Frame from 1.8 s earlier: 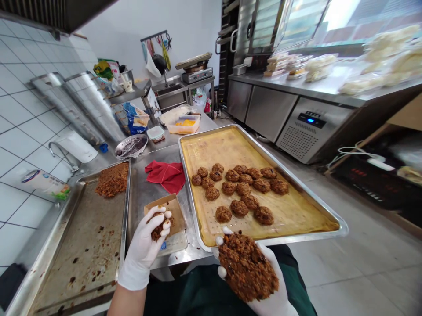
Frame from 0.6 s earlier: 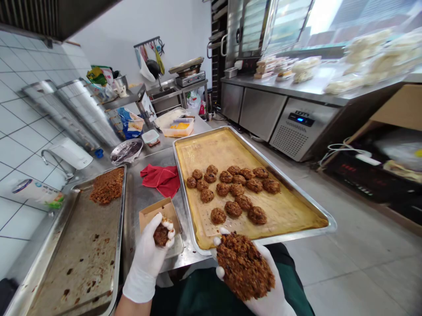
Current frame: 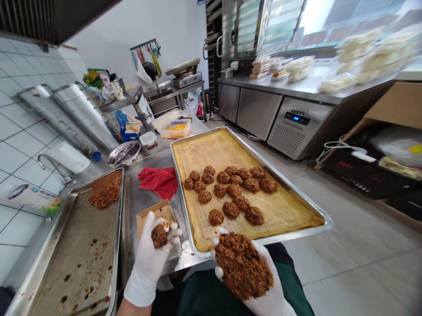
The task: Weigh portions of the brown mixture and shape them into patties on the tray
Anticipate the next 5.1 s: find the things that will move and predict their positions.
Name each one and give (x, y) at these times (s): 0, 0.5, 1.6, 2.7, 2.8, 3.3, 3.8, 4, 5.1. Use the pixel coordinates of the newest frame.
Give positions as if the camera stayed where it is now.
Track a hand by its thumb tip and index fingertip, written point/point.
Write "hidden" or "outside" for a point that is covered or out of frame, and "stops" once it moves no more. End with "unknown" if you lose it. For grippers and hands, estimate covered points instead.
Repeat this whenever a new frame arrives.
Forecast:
large lump of brown mixture: (243, 266) (243, 265) (263, 274) (208, 263) (210, 268) (205, 285) (211, 275) (209, 281) (221, 268)
brown mixture patty: (159, 236) (163, 238) (181, 220) (193, 204) stops
brown mixture patty: hidden hidden hidden hidden hidden hidden hidden (187, 266) (156, 224)
left hand: (158, 214)/(166, 224) (165, 214)/(167, 227) (201, 218)/(197, 213) (216, 270)/(198, 233) (211, 266)/(204, 240) (195, 259)/(196, 271) (193, 259)/(194, 240) (195, 254)/(196, 256) (141, 229)/(140, 219)
right hand: (249, 240)/(229, 232) (249, 242)/(231, 235) (267, 245)/(245, 237) (218, 244)/(206, 232) (215, 243)/(204, 233) (216, 254)/(194, 245) (216, 264)/(207, 242) (214, 264)/(203, 247) (230, 244)/(213, 242)

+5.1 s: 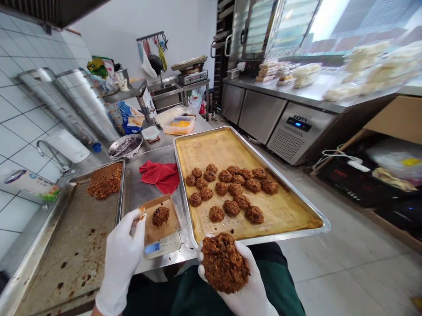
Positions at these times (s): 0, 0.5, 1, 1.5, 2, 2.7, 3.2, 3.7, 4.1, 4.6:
large lump of brown mixture: (224, 262) (226, 268) (222, 270) (230, 260) (230, 259) (229, 259) (229, 257) (225, 255) (229, 254) (231, 254)
brown mixture patty: (160, 216) (160, 216) (160, 216) (164, 214) (164, 215) (161, 216) (156, 216) (156, 216) (162, 216) (147, 210)
left hand: (145, 220)/(144, 210) (205, 265)/(211, 248) (197, 258)/(203, 251) (161, 216)/(161, 210) (157, 219)/(161, 219) (155, 215)/(155, 209) (204, 254)/(218, 237) (178, 235)/(190, 224) (161, 221)/(167, 213) (151, 201)/(160, 198)
right hand: (234, 240)/(217, 237) (231, 249)/(222, 246) (234, 252)/(218, 241) (241, 241)/(222, 234) (240, 240)/(222, 233) (237, 239)/(220, 232) (230, 238)/(223, 231) (234, 235)/(222, 229) (238, 235)/(224, 229) (239, 234)/(226, 227)

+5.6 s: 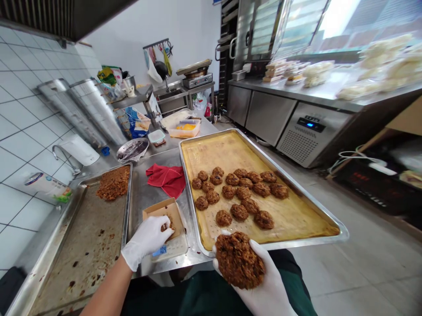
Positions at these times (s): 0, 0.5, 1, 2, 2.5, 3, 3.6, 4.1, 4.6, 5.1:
large lump of brown mixture: (239, 260) (238, 257) (238, 257) (243, 255) (245, 258) (254, 262) (269, 269) (236, 274) (223, 276) (221, 264)
brown mixture patty: (166, 229) (164, 234) (164, 238) (163, 246) (173, 259) (170, 243) (209, 218) stops
left hand: (171, 229)/(166, 233) (161, 224)/(166, 217) unknown
right hand: (247, 240)/(234, 233) (247, 237)/(235, 232) (247, 238)/(233, 231) (253, 237)/(241, 230) (254, 238)/(239, 232) (263, 242)/(247, 235) (292, 248)/(255, 229) (239, 244)/(225, 233) (223, 249)/(207, 240) (223, 258)/(217, 239)

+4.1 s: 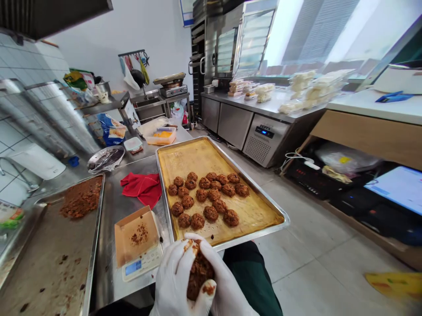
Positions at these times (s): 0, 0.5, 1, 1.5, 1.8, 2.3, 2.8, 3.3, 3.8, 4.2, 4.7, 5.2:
large lump of brown mixture: (200, 272) (190, 277) (189, 265) (189, 281) (194, 268) (194, 270) (209, 258) (197, 262) (202, 268) (206, 264) (211, 261) (220, 264)
brown mixture patty: hidden hidden hidden (149, 265) (151, 251) (161, 251) (137, 232) (140, 227) (140, 227) (143, 227) (123, 230) (148, 254)
left hand: (202, 275)/(191, 247) (177, 259)/(181, 268) (174, 255)/(172, 240) (166, 247)/(163, 262) (156, 235)/(157, 234) (173, 243)/(172, 249) (141, 226)/(141, 225) (170, 262)/(171, 245) (173, 267)/(180, 252) (147, 231)/(147, 221) (127, 216)/(130, 215) (160, 244)/(154, 236)
right hand: (203, 242)/(193, 234) (191, 250)/(177, 244) (190, 259)/(187, 241) (193, 268)/(182, 252) (197, 255)/(187, 247) (202, 257)/(192, 245) (218, 241)/(205, 234) (205, 243)/(196, 234) (208, 248)/(201, 238) (212, 243)/(202, 235) (218, 242)/(206, 235) (225, 243)/(212, 237)

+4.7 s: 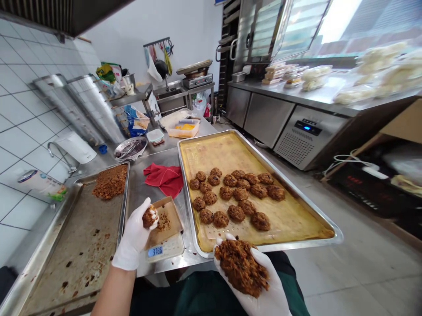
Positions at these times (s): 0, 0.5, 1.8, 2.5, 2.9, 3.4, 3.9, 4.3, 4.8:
large lump of brown mixture: (241, 267) (254, 273) (232, 284) (225, 268) (230, 281) (239, 264) (228, 257) (226, 256) (230, 260)
brown mixture patty: (149, 218) (173, 245) (215, 232) stops
brown mixture patty: hidden hidden hidden hidden (192, 258) (164, 217) stops
left hand: (154, 206)/(156, 204) (188, 238)/(180, 229) (220, 261)/(229, 263) (207, 253)/(208, 238) (211, 247)/(204, 262) (168, 221)/(170, 217) (167, 239)/(170, 233) (169, 253)/(172, 242) (207, 262)/(213, 247)
right hand: (251, 248)/(236, 238) (262, 252)/(245, 241) (226, 251)/(221, 250) (223, 266)/(218, 244) (227, 279)/(219, 256) (245, 255)/(233, 238) (240, 243)/(225, 231) (242, 238)/(221, 229) (239, 242)/(221, 227)

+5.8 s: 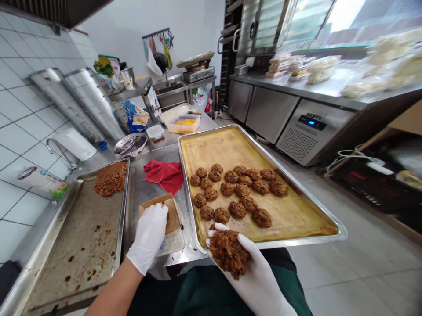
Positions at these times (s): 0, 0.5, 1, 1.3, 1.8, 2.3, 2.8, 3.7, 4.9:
large lump of brown mixture: (229, 252) (229, 252) (229, 252) (225, 258) (227, 258) (226, 259) (231, 272) (226, 274) (241, 290)
brown mixture patty: (162, 206) (161, 214) stops
left hand: (162, 216)/(165, 215) (158, 216)/(165, 210) (161, 217)/(165, 211) (177, 233)/(185, 230) (169, 222)/(169, 223) (172, 229)/(174, 229) (207, 265)/(219, 257) (196, 254)/(207, 252) (184, 241)/(185, 238)
right hand: (238, 233)/(222, 224) (238, 234)/(223, 224) (238, 235)/(222, 225) (233, 238)/(218, 227) (234, 238)/(220, 227) (233, 240)/(217, 228) (237, 260)/(218, 239) (233, 270)/(214, 243) (265, 296)/(220, 258)

